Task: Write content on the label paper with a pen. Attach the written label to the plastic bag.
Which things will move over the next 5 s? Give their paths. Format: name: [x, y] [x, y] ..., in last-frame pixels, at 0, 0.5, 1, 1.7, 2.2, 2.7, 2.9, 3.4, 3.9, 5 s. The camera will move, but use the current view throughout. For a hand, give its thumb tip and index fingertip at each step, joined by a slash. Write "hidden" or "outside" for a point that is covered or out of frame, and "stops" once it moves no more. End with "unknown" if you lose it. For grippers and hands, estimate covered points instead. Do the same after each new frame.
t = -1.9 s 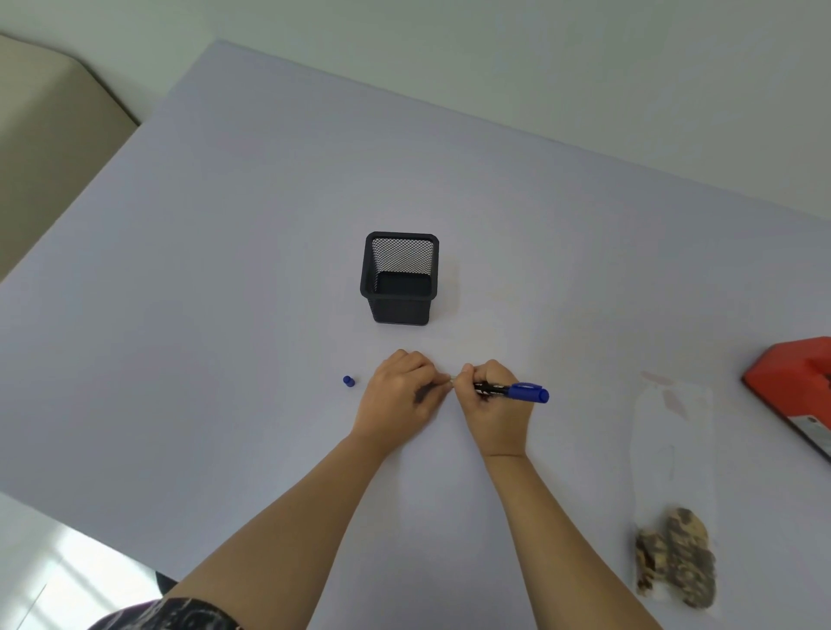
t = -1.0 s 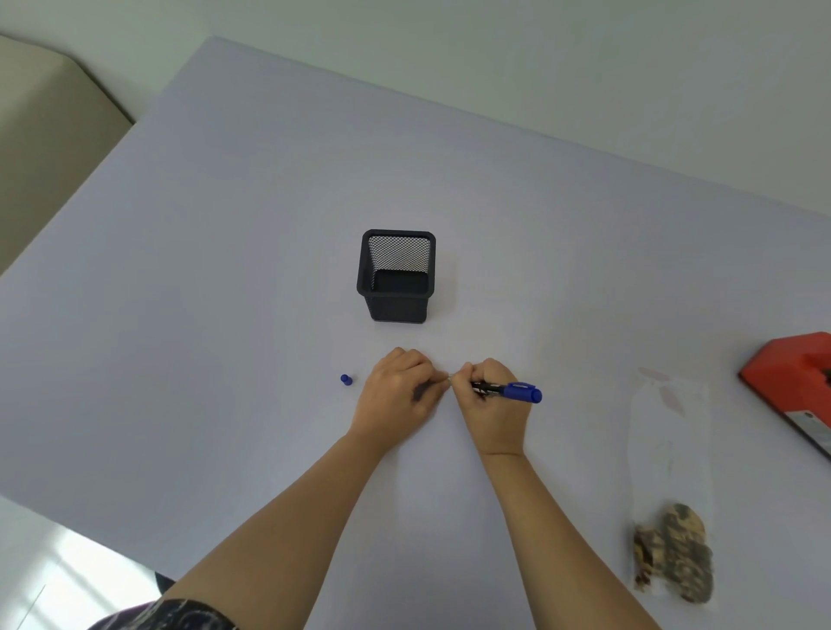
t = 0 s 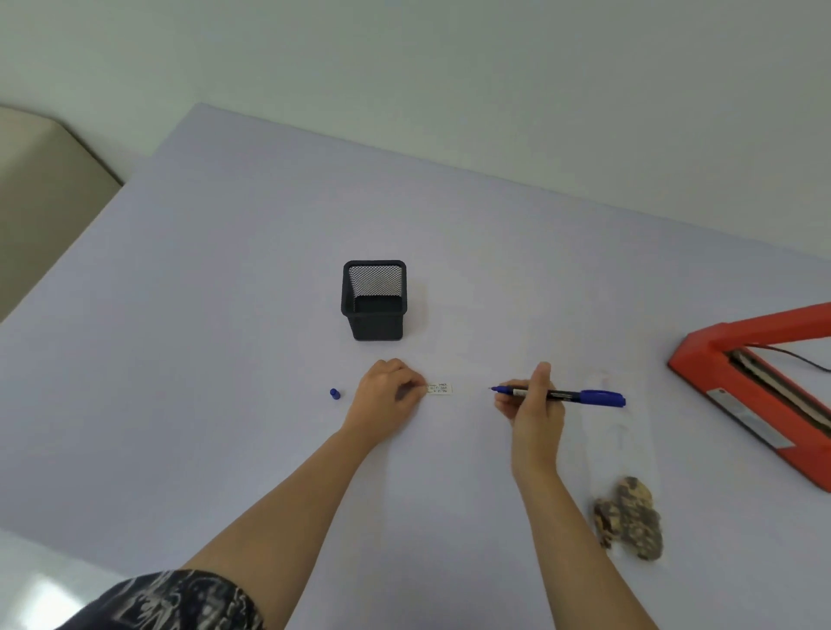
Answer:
blue marker pen: [560, 395] [563, 395] [519, 383] [464, 397] [419, 359] [384, 279] [380, 274] [381, 284] stops
small blue pen cap: [335, 392] [363, 392] [405, 391] [378, 405] [355, 375] hidden hidden hidden hidden hidden
left hand: [419, 386]/[422, 386] [346, 397]/[347, 370] [389, 383]/[404, 383] [368, 368]/[362, 427] [344, 341]/[357, 392] [347, 293]/[353, 301] [340, 287]/[347, 294] [380, 365]/[381, 360] [427, 391]/[427, 381] [430, 376]/[441, 368]
right hand: [545, 366]/[511, 388] [543, 363]/[531, 391] [491, 352]/[485, 385] [428, 371]/[437, 413] [476, 314]/[462, 326] [378, 264]/[381, 258] [382, 253]/[395, 224] [462, 361]/[457, 345] [450, 392]/[451, 381] [467, 389]/[460, 370]

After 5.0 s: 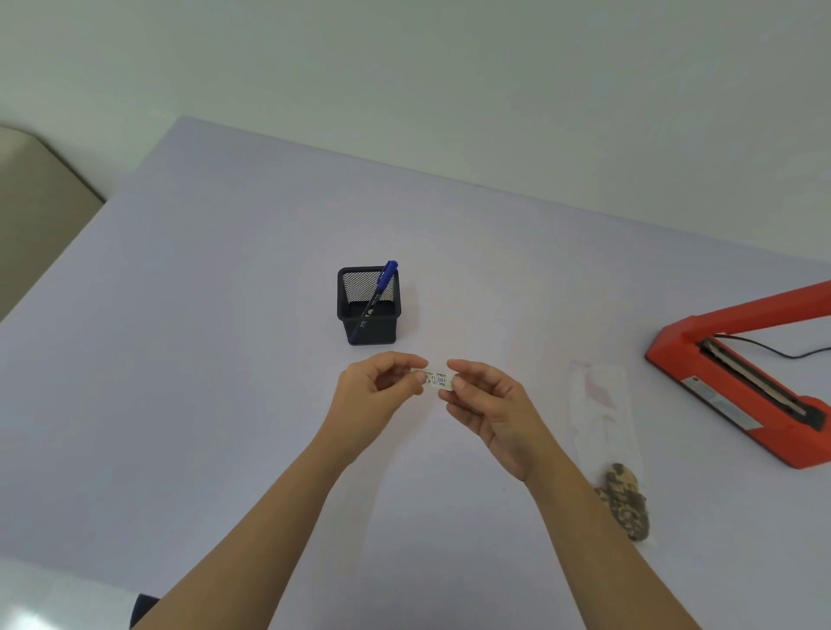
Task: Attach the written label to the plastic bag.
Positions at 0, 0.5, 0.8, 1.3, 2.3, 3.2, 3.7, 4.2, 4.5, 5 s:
small white written label: [435, 378] [427, 379] [426, 386] [417, 388] [383, 393] [593, 432] [624, 416] [617, 418] stops
left hand: [419, 373]/[428, 365] [417, 380]/[419, 367] [419, 385]/[426, 379] [410, 388]/[418, 386] [357, 396]/[366, 399] [557, 438]/[573, 422] [597, 409]/[600, 410] [590, 409]/[584, 411] [588, 408]/[582, 410] [590, 423]/[585, 408]
right hand: [452, 382]/[445, 365] [439, 378]/[442, 367] [433, 380]/[442, 375] [422, 381]/[435, 379] [404, 406]/[384, 393] [590, 432]/[589, 438] [622, 412]/[623, 419] [616, 415]/[619, 423] [614, 417]/[619, 424] [626, 435]/[622, 411]

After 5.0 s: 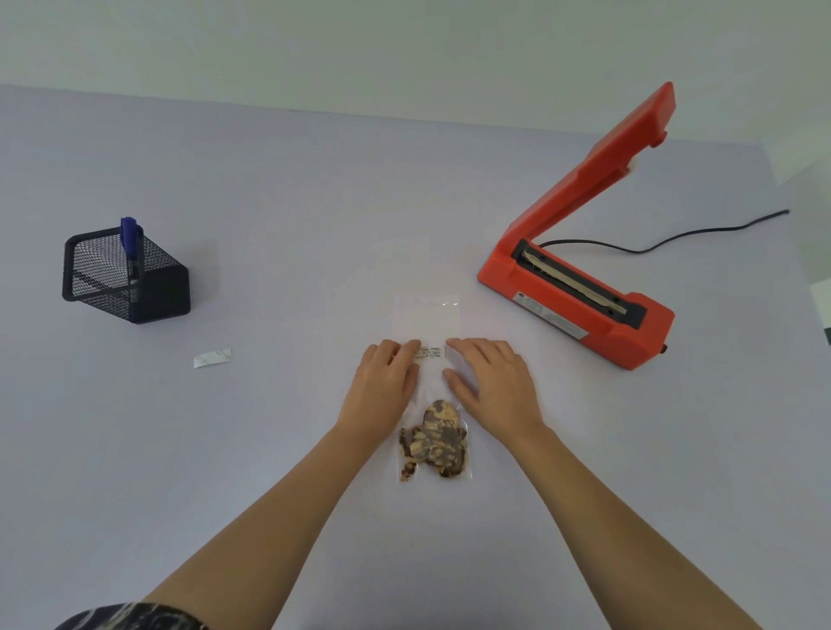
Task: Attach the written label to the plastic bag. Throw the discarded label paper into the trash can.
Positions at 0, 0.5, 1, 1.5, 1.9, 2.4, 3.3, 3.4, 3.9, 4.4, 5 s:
blue marker pen: [131, 260] [131, 260] [131, 260] [131, 260] [131, 260] [131, 260] [131, 260] [131, 260] [131, 260] [145, 248] [257, 151]
small white written label: [430, 352] [434, 350] [434, 351] [431, 353] [431, 353] [397, 299] [368, 144] stops
clear plastic bag with camouflage item: [432, 400] [432, 400] [432, 400] [432, 400] [433, 396] [398, 350] [372, 188] [372, 191] [364, 188] stops
black mesh pen holder: [127, 274] [127, 274] [127, 274] [127, 274] [127, 274] [127, 274] [127, 274] [127, 274] [127, 274] [135, 260] [246, 167]
left hand: [410, 361]/[412, 346] [415, 367]/[418, 348] [414, 366]/[417, 345] [420, 363]/[415, 325] [405, 373]/[392, 373] [365, 323]/[366, 330] [344, 163]/[341, 169] [344, 164]/[341, 170] [316, 128]/[303, 108] [166, 268]/[83, 231] [271, 167]/[211, 122]
right hand: [451, 367]/[451, 342] [461, 369]/[447, 341] [460, 369]/[444, 340] [456, 368]/[450, 335] [435, 432]/[470, 393] [389, 387]/[434, 341] [366, 203]/[399, 188] [364, 202]/[397, 189] [374, 218]/[392, 191] [293, 305]/[319, 272] [300, 301]/[327, 266]

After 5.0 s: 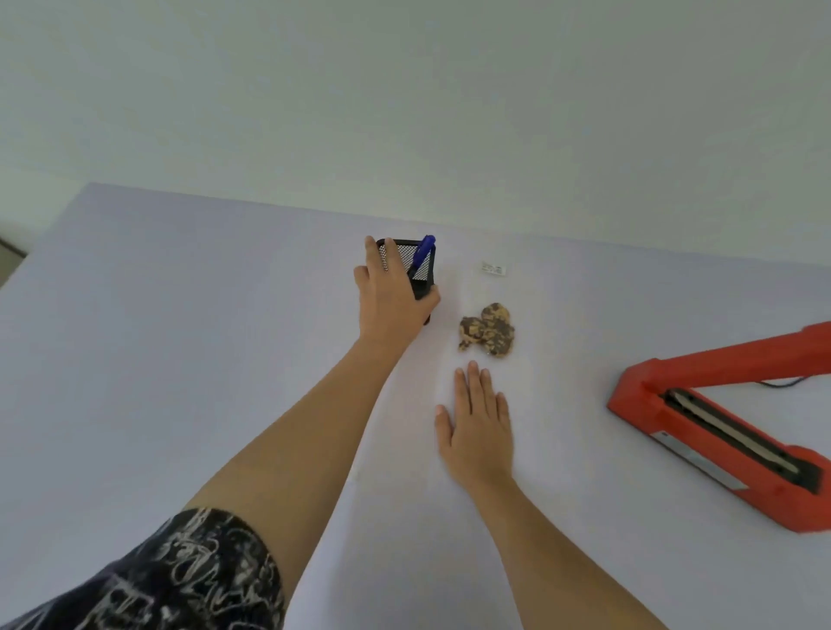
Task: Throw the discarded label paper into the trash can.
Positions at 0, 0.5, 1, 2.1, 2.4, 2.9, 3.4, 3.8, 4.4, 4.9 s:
blue marker pen: [417, 261] [468, 193] [477, 197] stops
white label backing paper: [371, 462] [371, 462] [371, 462] [372, 439] [372, 433] [270, 577] outside outside outside hidden
black mesh pen holder: [406, 275] [458, 208] [472, 208] stops
left hand: [433, 279]/[385, 237] [478, 220]/[437, 175] [503, 202]/[454, 152] [369, 443]/[368, 428] [371, 430]/[371, 424] [266, 534]/[271, 538] outside outside outside outside
right hand: [444, 406]/[464, 368] [459, 391]/[480, 357] [466, 370]/[487, 336] [457, 387]/[480, 353] [463, 381]/[485, 349] [373, 502]/[392, 464] outside outside outside/[245, 601] outside

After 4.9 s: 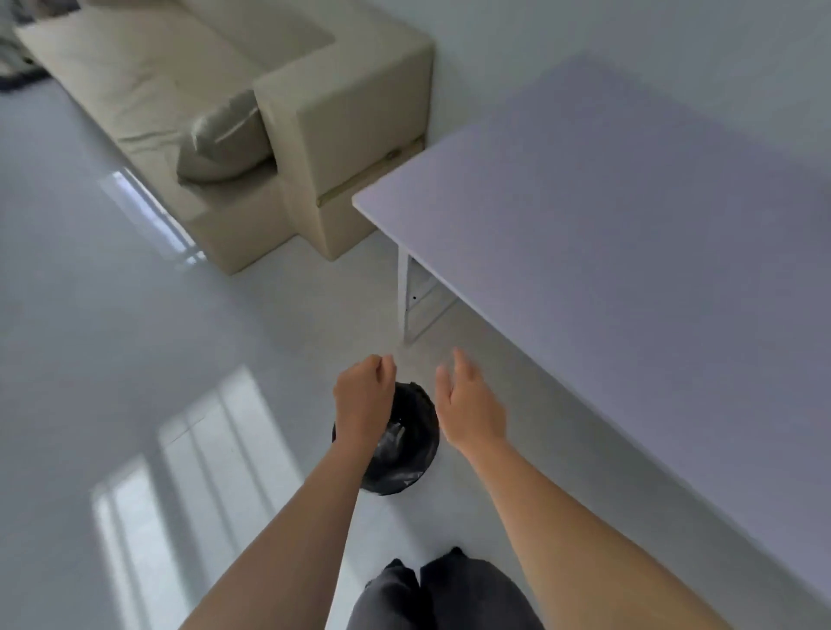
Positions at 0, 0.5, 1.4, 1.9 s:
left hand: [382, 360]/[375, 392] outside outside outside
right hand: [441, 367]/[456, 345] outside outside outside

